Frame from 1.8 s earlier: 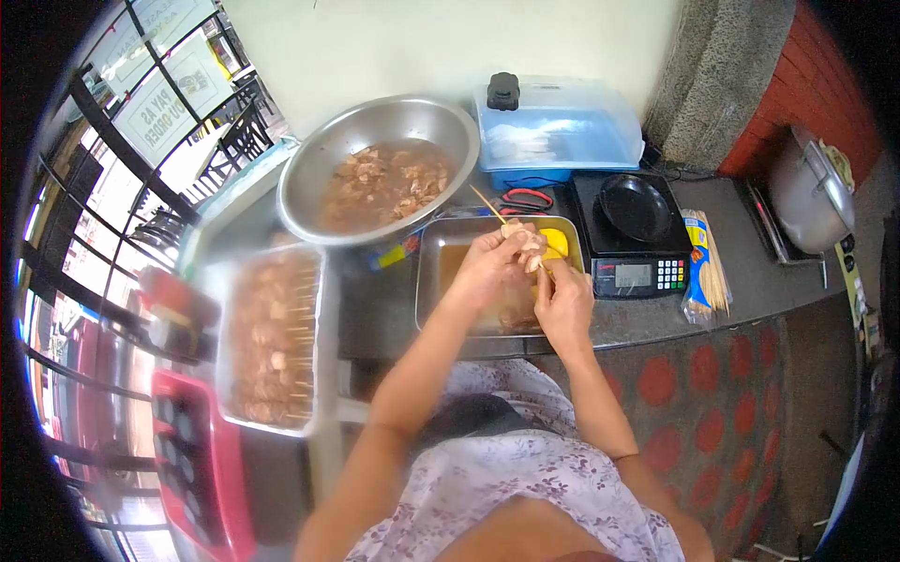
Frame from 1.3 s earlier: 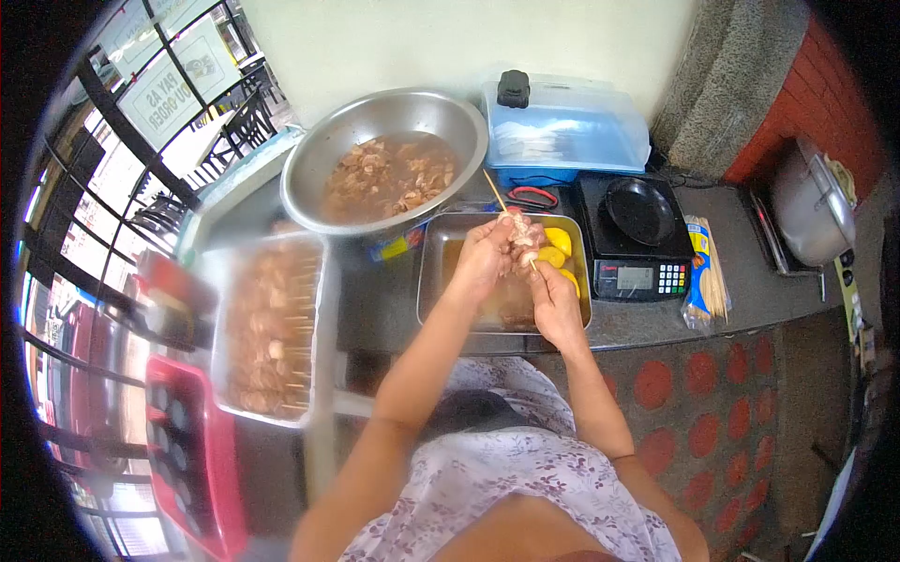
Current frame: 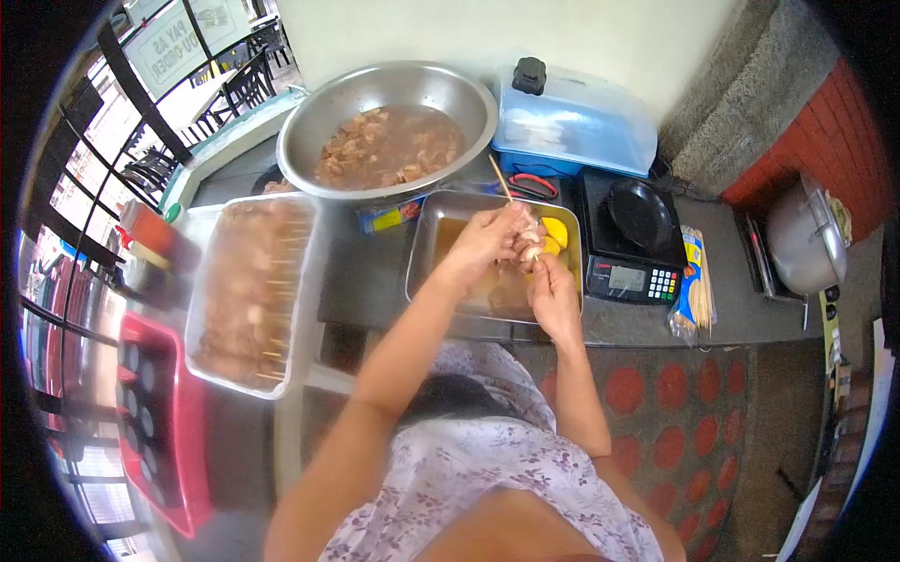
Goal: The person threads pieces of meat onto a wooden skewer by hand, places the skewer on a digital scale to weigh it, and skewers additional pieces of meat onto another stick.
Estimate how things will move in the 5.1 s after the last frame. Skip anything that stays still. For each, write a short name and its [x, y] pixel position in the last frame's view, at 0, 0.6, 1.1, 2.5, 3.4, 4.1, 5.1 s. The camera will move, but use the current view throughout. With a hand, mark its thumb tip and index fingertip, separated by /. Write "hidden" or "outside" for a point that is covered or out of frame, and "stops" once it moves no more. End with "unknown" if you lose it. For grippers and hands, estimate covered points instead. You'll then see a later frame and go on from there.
wooden skewer with meat: [523, 225] [530, 227] [547, 228] [548, 262] [523, 277] [523, 271] [518, 262]
left hand: [522, 204]/[535, 217] [523, 219]/[529, 220] [511, 294]/[510, 276] [483, 184]/[505, 179] [492, 188]/[501, 175] unknown
right hand: [537, 258]/[527, 266] [547, 255]/[533, 263] [568, 261]/[557, 262] [567, 307]/[558, 307] [548, 320]/[538, 313] [545, 314]/[535, 309] [540, 301]/[529, 303]

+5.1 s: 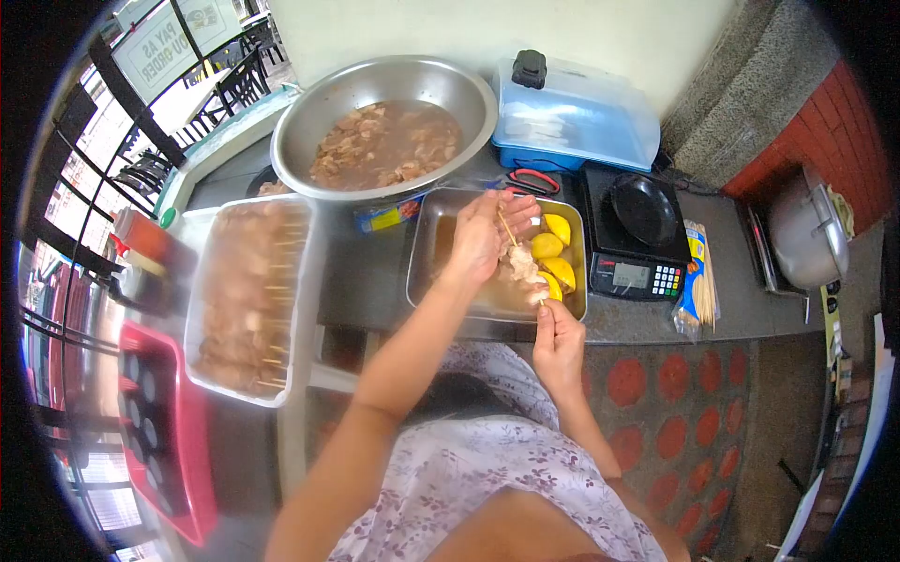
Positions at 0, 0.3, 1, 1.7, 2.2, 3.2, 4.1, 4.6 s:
wooden skewer with meat: [522, 263] [523, 257] [519, 233] [518, 229] [530, 225] [556, 213] [539, 238] [536, 263]
pink raw meat piece: [506, 215] [511, 219] [513, 217] [511, 215] [517, 214] [551, 196] [529, 222] [527, 250]
pink raw meat piece: hidden hidden hidden hidden [454, 272] [466, 256] [489, 226] [486, 212]
left hand: [493, 188]/[513, 192] [503, 195]/[523, 202] [517, 199]/[527, 206] [518, 200]/[521, 197] [470, 237]/[471, 229] [475, 229]/[477, 239] [486, 193]/[500, 197] [488, 184]/[494, 185]
right hand: [544, 303]/[534, 304] [541, 294]/[534, 297] [541, 271]/[535, 269] [542, 262]/[540, 257] [567, 258]/[565, 252] [571, 260]/[566, 257] [569, 283]/[565, 279] [567, 305]/[565, 302]

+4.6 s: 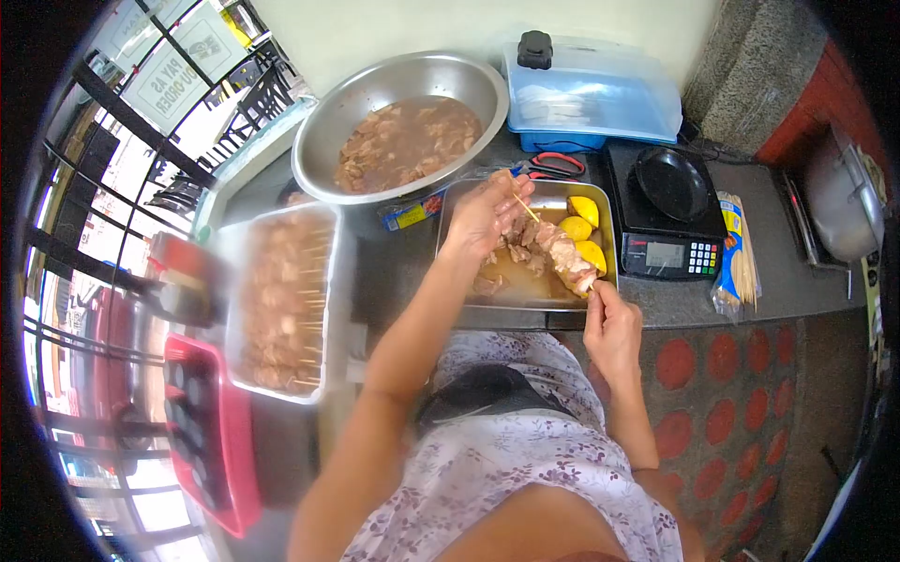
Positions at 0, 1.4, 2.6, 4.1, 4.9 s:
wooden skewer with meat: [558, 249] [550, 244] [551, 245] [542, 245] [535, 245]
pink raw meat piece: [548, 236] [537, 230] [538, 230] [531, 228] [526, 232]
pink raw meat piece: [505, 201] [508, 182] [514, 181] [513, 192] [516, 201]
right hand: [593, 290]/[592, 288] [575, 292]/[573, 283] [576, 292]/[571, 280] [568, 290]/[565, 285] [559, 291]/[557, 279]

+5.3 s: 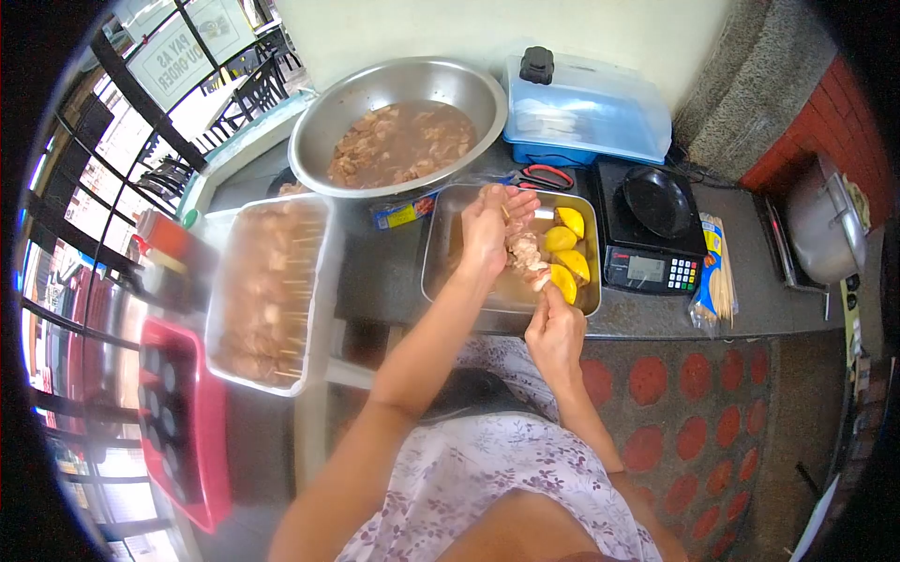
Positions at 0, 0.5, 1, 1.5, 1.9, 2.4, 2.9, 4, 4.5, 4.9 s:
wooden skewer with meat: [523, 250] [526, 246] [528, 246] [526, 247] [526, 247] [527, 248] [529, 249] [532, 246] [532, 237] [547, 225]
pink raw meat piece: [508, 207] [512, 202] [512, 202] [512, 203] [513, 205] [516, 207] [518, 209] [522, 212] [516, 199] [528, 199]
left hand: [494, 181]/[515, 187] [494, 176]/[517, 180] [495, 173]/[517, 178] [496, 180]/[515, 184] [494, 181]/[514, 188] [501, 183]/[521, 192] [503, 187]/[523, 195] [518, 194]/[534, 201] [529, 195]/[539, 192] [520, 176]/[538, 175]
right hand: [544, 294]/[543, 284] [545, 297]/[545, 286] [549, 293]/[547, 281] [547, 292]/[544, 283] [546, 292]/[544, 283] [546, 293]/[543, 284] [546, 292]/[544, 284] [546, 292]/[549, 284] [554, 286]/[555, 279] [587, 262]/[588, 256]

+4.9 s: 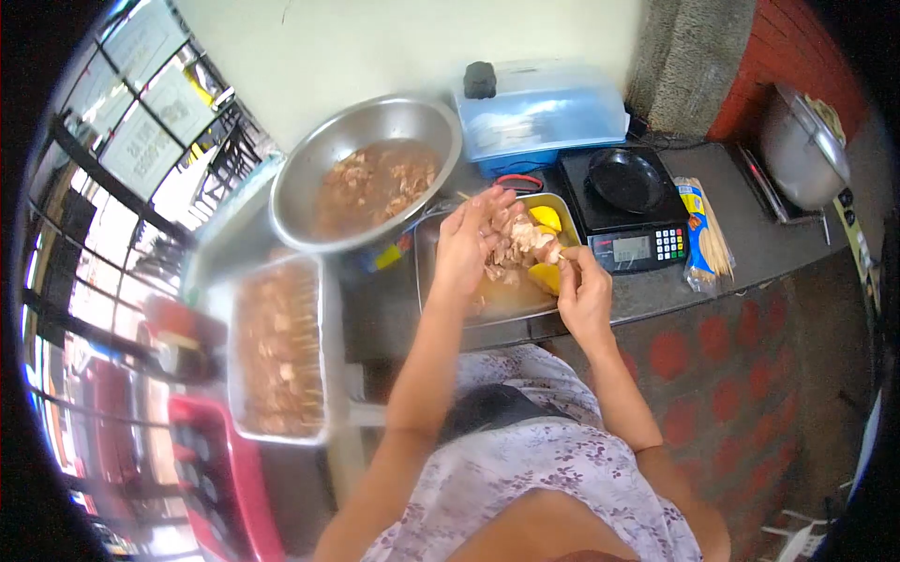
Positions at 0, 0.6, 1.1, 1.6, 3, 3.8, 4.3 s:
wooden skewer with meat: [519, 233] [508, 226] [503, 236] [501, 234] [503, 228] [504, 231] [512, 225]
pink raw meat piece: [495, 214] [480, 212] [476, 218] [481, 212] [482, 200] [479, 210] [485, 210]
left hand: [481, 194]/[500, 188] [479, 200]/[489, 191] [456, 192]/[486, 190] [468, 190]/[494, 191] [489, 194]/[499, 190] [478, 189]/[489, 187] [483, 186]/[501, 187]
right hand: [565, 258]/[566, 252] [572, 254]/[568, 245] [548, 270]/[544, 260] [529, 268]/[528, 274] [532, 262]/[530, 268] [552, 262]/[552, 257] [572, 256]/[570, 248]

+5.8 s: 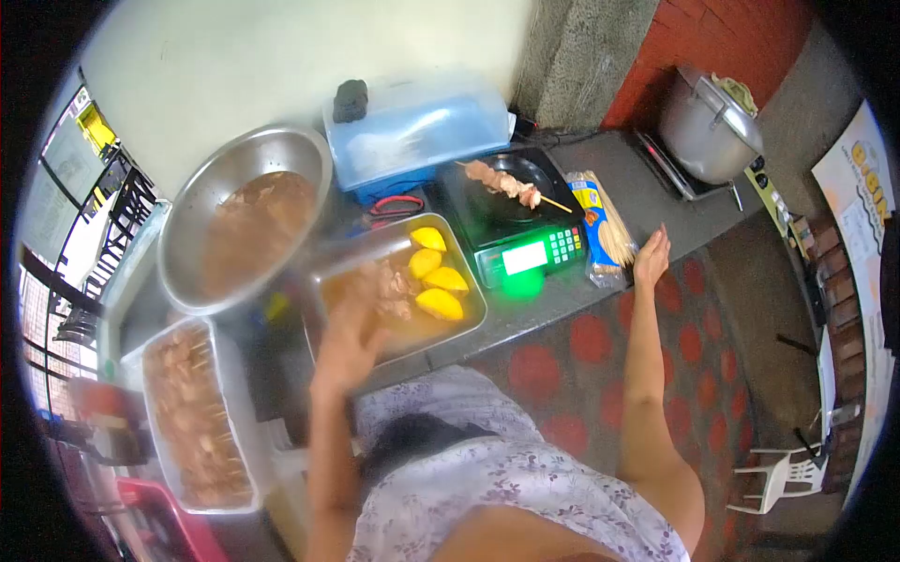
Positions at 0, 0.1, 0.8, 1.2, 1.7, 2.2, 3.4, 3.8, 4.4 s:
wooden skewer with meat: [508, 184] [508, 184] [508, 184] [508, 184] [508, 184] [508, 184] [356, 247] [360, 242] [373, 249]
pink raw meat piece: [492, 178] [492, 178] [492, 178] [492, 178] [492, 178] [492, 178] [335, 235] [340, 228] [355, 234]
pink raw meat piece: [475, 170] [475, 170] [475, 170] [475, 170] [475, 170] [475, 170] [315, 219] [322, 209] [339, 213]
left hand: [384, 330]/[374, 287] [386, 328]/[374, 289] [384, 327]/[372, 292] [382, 328]/[369, 292] [382, 328]/[366, 294] [382, 328]/[368, 295] [362, 290]/[380, 284] [366, 295]/[383, 281] [380, 295]/[390, 291]
right hand: [656, 230]/[662, 223] [660, 232]/[664, 224] [663, 236]/[655, 230] [668, 277]/[677, 275] [549, 380]/[551, 377] [543, 374]/[540, 372] [380, 320]/[375, 323] [385, 315]/[374, 319] [389, 314]/[381, 327]

